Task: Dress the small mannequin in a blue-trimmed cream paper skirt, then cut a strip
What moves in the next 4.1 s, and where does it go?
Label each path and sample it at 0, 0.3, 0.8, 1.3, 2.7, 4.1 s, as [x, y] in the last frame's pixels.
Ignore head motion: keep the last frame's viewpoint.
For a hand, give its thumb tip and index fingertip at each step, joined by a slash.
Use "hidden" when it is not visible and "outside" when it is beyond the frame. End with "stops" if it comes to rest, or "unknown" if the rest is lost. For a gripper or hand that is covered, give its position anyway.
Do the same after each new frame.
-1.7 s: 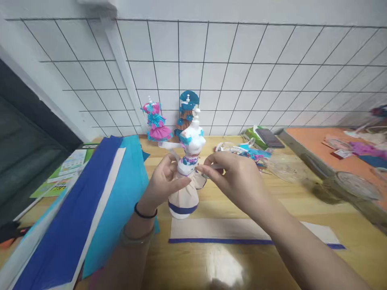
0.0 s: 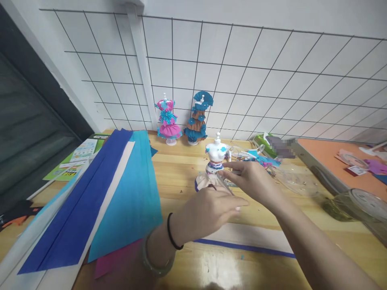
small white mannequin with blue-trimmed cream skirt: [215, 169] [219, 173] [218, 172] [214, 170] [190, 169] [186, 167]
thin roll of white tape: [214, 183] [219, 192] [219, 192] [219, 192] [214, 189] [200, 193]
curled white tape backing strip: hidden [230, 211] [230, 211] [230, 211] [206, 192] [191, 196]
left hand: [242, 215]/[252, 207] [200, 170]/[211, 179] [217, 180]/[219, 168] [213, 178]/[215, 170] [188, 174]/[198, 164] [184, 170]/[196, 164]
right hand: [221, 170]/[221, 170] [226, 172]/[225, 169] [226, 176]/[221, 173] [224, 178]/[221, 179] [215, 203]/[216, 211] [251, 186]/[246, 187]

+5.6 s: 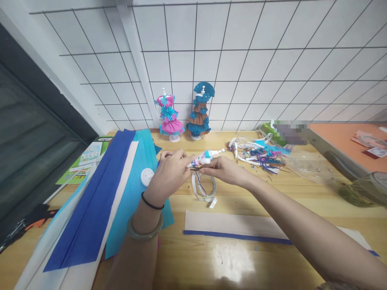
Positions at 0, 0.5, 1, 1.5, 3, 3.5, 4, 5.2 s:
small white mannequin with blue-trimmed cream skirt: [189, 164] [186, 161] [178, 150] [173, 149] [177, 152] stops
thin roll of white tape: [206, 186] [206, 186] [206, 186] [206, 186] [206, 186] [226, 190] [221, 188] [236, 174]
yellow and black thread snips: [206, 167] [204, 170] [212, 173] [220, 180] [223, 183] [241, 180] [273, 178] [292, 178]
curled white tape backing strip: [197, 190] [197, 190] [197, 190] [197, 190] [197, 190] [197, 190] [226, 198] [227, 192]
left hand: [185, 166]/[199, 157] [183, 164]/[196, 154] [181, 152]/[176, 139] [176, 152]/[172, 140] [180, 163]/[174, 147] [220, 187]/[220, 180] [212, 185]/[215, 187] [219, 190]/[225, 179]
right hand: [200, 171]/[198, 174] [202, 171]/[201, 175] [210, 175]/[207, 181] [217, 183]/[212, 186] [222, 185]/[215, 188] [241, 183]/[232, 182] [270, 185]/[262, 180] [241, 186]/[236, 185]

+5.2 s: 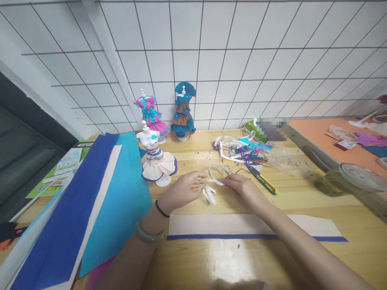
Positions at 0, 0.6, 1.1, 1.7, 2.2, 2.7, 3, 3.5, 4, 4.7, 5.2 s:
thin roll of white tape: [218, 174] [227, 172] [231, 172] [227, 175] [231, 165] [205, 157] stops
yellow and black thread snips: [261, 179] [261, 179] [261, 179] [261, 179] [261, 179] [261, 179] [250, 168] [258, 170] [210, 176] [198, 172] [223, 176]
curled white tape backing strip: [209, 194] [209, 196] [209, 194] [207, 196] [211, 191] [191, 196] [189, 196] [190, 196] [191, 197] [191, 198] [196, 195]
left hand: [202, 192]/[208, 180] [205, 175]/[203, 180] [198, 174]/[196, 181] [209, 178]/[208, 181] [214, 180]/[213, 182] [202, 177]/[200, 182] [197, 176]/[199, 179] [199, 179]/[199, 180] [199, 180]/[199, 181] [200, 180]/[199, 182] [205, 174]/[204, 176]
right hand: [225, 186]/[220, 185] [233, 186]/[229, 185] [237, 185]/[233, 184] [234, 190]/[229, 187] [237, 178]/[232, 177] [213, 163]/[208, 164] [248, 169]/[245, 168] [263, 176]/[258, 173] [215, 179]/[215, 175] [205, 175]/[207, 174] [221, 182]/[221, 175]

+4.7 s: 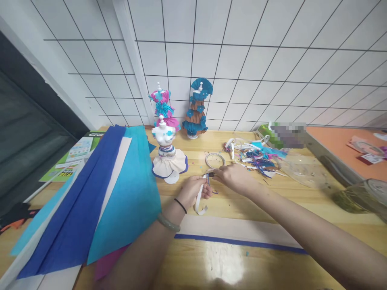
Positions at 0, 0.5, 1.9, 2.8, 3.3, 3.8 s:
yellow and black thread snips: [215, 173] [244, 180] [331, 182] [313, 188] [325, 190] [325, 190]
curled white tape backing strip: [199, 198] [204, 195] [242, 207] stops
left hand: [210, 181]/[209, 182] [217, 175]/[215, 177] [269, 151]/[268, 147] [265, 153]/[266, 144] [269, 148]/[267, 137] [268, 153]/[271, 153]
right hand: [215, 176]/[217, 175] [233, 185]/[232, 177] [301, 188]/[290, 179] [295, 191]/[291, 187] [277, 148]/[276, 157] [261, 151]/[258, 150]

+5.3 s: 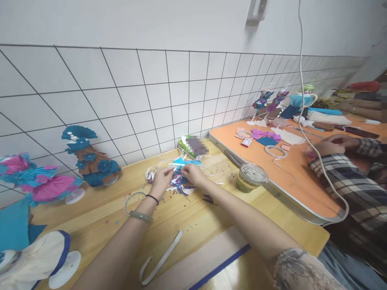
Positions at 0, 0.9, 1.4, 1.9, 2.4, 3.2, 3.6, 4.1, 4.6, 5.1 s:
yellow and black thread snips: [209, 199] [209, 199] [209, 199] [209, 199] [209, 199] [209, 199] [211, 210] outside outside outside
curled white tape backing strip: [161, 261] [161, 261] [161, 261] [161, 261] [162, 261] [184, 158] hidden hidden hidden hidden
left hand: [173, 169]/[173, 167] [182, 181]/[184, 180] [163, 170]/[163, 169] [147, 161]/[153, 162] [151, 202]/[156, 199] outside outside outside outside outside
right hand: [179, 174]/[180, 170] [179, 181]/[177, 176] [178, 178]/[178, 173] [177, 171]/[176, 167] [178, 242]/[174, 240] [198, 161]/[199, 157] [220, 206]/[220, 204] [180, 269]/[183, 257] outside outside/[153, 281]

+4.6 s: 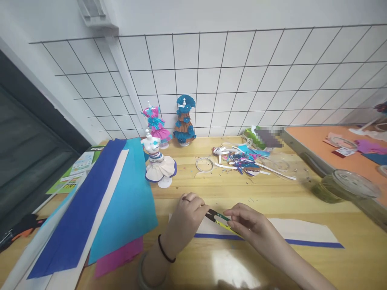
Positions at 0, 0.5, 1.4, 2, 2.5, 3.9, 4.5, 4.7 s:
yellow and black thread snips: [220, 219] [222, 209] [257, 198] stops
left hand: [207, 209]/[207, 215] [188, 198]/[194, 199] [200, 200]/[200, 210] [195, 200]/[197, 209] [177, 189]/[177, 186] [172, 221]/[169, 209] [169, 240]/[167, 215] [169, 240]/[172, 217]
right hand: [228, 220]/[223, 219] [229, 211]/[227, 209] [198, 196]/[199, 204] [231, 164]/[227, 163] [228, 206]/[223, 206] [216, 230]/[210, 222] [210, 235]/[199, 225] [212, 234]/[199, 222]

